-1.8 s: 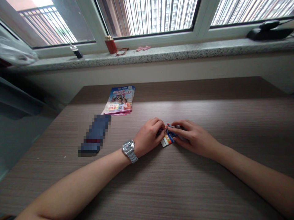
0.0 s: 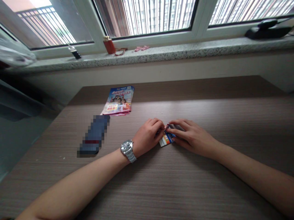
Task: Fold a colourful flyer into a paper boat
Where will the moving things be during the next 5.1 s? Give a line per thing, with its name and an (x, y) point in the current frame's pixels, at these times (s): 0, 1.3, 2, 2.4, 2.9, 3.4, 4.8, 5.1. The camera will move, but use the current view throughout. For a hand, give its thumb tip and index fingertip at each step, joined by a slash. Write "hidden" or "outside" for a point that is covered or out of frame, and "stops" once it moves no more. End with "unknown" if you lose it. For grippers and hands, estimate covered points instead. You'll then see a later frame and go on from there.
small folded colourful flyer: (168, 136) (170, 131) (171, 127) (169, 130) (170, 130) (172, 129) (173, 134) (173, 132)
left hand: (164, 130)/(164, 131) (165, 136)/(172, 128) (168, 140)/(174, 128) (164, 130)/(164, 122) (165, 132)/(164, 125) (166, 133)/(168, 129) (167, 130)/(163, 127) (167, 129)/(164, 125)
right hand: (175, 139)/(167, 131) (178, 133)/(170, 124) (180, 129)/(173, 121) (179, 132)/(171, 123) (180, 130)/(173, 119) (179, 128)/(177, 123) (180, 127)/(182, 125) (179, 127)/(178, 125)

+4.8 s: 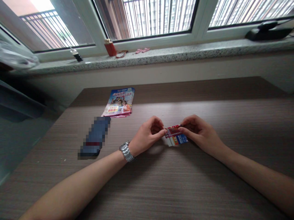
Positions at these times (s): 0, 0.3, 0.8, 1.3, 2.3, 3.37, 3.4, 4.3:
small folded colourful flyer: (175, 136) (174, 135) (173, 133) (173, 134) (172, 137) (172, 142) (172, 142) (175, 136)
left hand: (168, 132)/(164, 129) (168, 131)/(165, 126) (168, 130)/(166, 130) (168, 129)/(166, 131) (166, 130)/(166, 132) (171, 135)/(171, 136) (172, 135)/(171, 136) (168, 136)/(175, 130)
right hand: (181, 129)/(184, 127) (180, 129)/(180, 127) (180, 129)/(182, 129) (179, 130)/(182, 131) (178, 131)/(180, 132) (177, 134)/(176, 137) (177, 135)/(176, 138) (180, 127)/(178, 128)

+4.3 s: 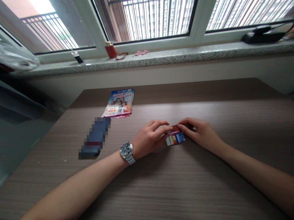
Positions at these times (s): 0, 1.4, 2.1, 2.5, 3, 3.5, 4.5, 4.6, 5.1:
small folded colourful flyer: (175, 136) (171, 129) (173, 130) (173, 129) (174, 128) (172, 129) (175, 129) stops
left hand: (167, 136)/(174, 130) (172, 154)/(177, 135) (170, 154)/(176, 137) stops
right hand: (179, 127)/(177, 128) (174, 140)/(169, 121) (173, 140)/(171, 120) (173, 138)/(173, 117) (175, 137)/(174, 116) (172, 144)/(168, 121) (175, 137)/(174, 118) (176, 135)/(174, 118) (180, 133)/(175, 117)

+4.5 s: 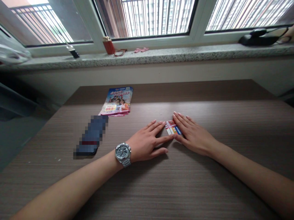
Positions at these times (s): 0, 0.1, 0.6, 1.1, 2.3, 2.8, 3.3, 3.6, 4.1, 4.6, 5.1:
small folded colourful flyer: (173, 128) (173, 128) (174, 127) (174, 128) (174, 128) (168, 123) (165, 123) (164, 123) (165, 124) (167, 126) (167, 129)
left hand: (168, 152)/(176, 135) (168, 151)/(175, 136) (169, 151)/(175, 137) (169, 153)/(174, 136) (168, 152)/(173, 136) (163, 138)/(164, 125) (164, 138)/(164, 123) (167, 144)/(171, 130) (166, 142)/(169, 127) (166, 143)/(170, 132) (165, 141)/(170, 135)
right hand: (174, 136)/(173, 117) (174, 134)/(172, 117) (178, 132)/(174, 117) (180, 132)/(174, 118) (181, 133)/(175, 118) (181, 133)/(174, 118) (180, 138)/(171, 124) (179, 138)/(171, 125) (179, 140)/(170, 130) (180, 135)/(170, 129) (179, 137)/(171, 134)

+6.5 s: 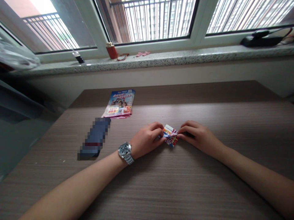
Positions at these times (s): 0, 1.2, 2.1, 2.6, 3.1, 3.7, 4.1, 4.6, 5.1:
left hand: (165, 139)/(163, 137) (164, 133)/(163, 128) (166, 135)/(169, 128) (168, 136)/(170, 128) (168, 135)/(173, 128) (170, 136)/(171, 129) (169, 136)/(171, 131) (170, 137)/(171, 132) (167, 130)/(167, 131)
right hand: (180, 136)/(178, 136) (177, 132)/(169, 128) (174, 135)/(169, 129) (175, 135)/(171, 129) (175, 135)/(173, 131) (177, 132)/(177, 135) (177, 132)/(177, 136) (175, 134)/(176, 138) (180, 129)/(179, 134)

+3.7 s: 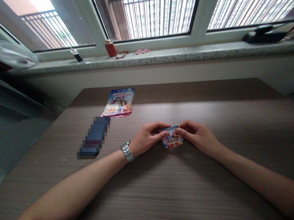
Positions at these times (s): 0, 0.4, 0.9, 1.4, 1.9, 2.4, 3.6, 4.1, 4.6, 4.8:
left hand: (170, 135)/(171, 128) (169, 135)/(171, 129) (169, 136)/(171, 131) (166, 128)/(167, 129) (166, 128)/(165, 131) (168, 131)/(168, 131) (166, 129)/(165, 132) (170, 134)/(170, 136) (169, 134)/(169, 136) (171, 137)/(169, 135)
right hand: (177, 131)/(177, 133) (177, 131)/(177, 134) (175, 133)/(176, 136) (180, 128)/(179, 132) (179, 129)/(179, 133) (179, 130)/(177, 134) (179, 129)/(180, 133) (177, 134)/(177, 139) stops

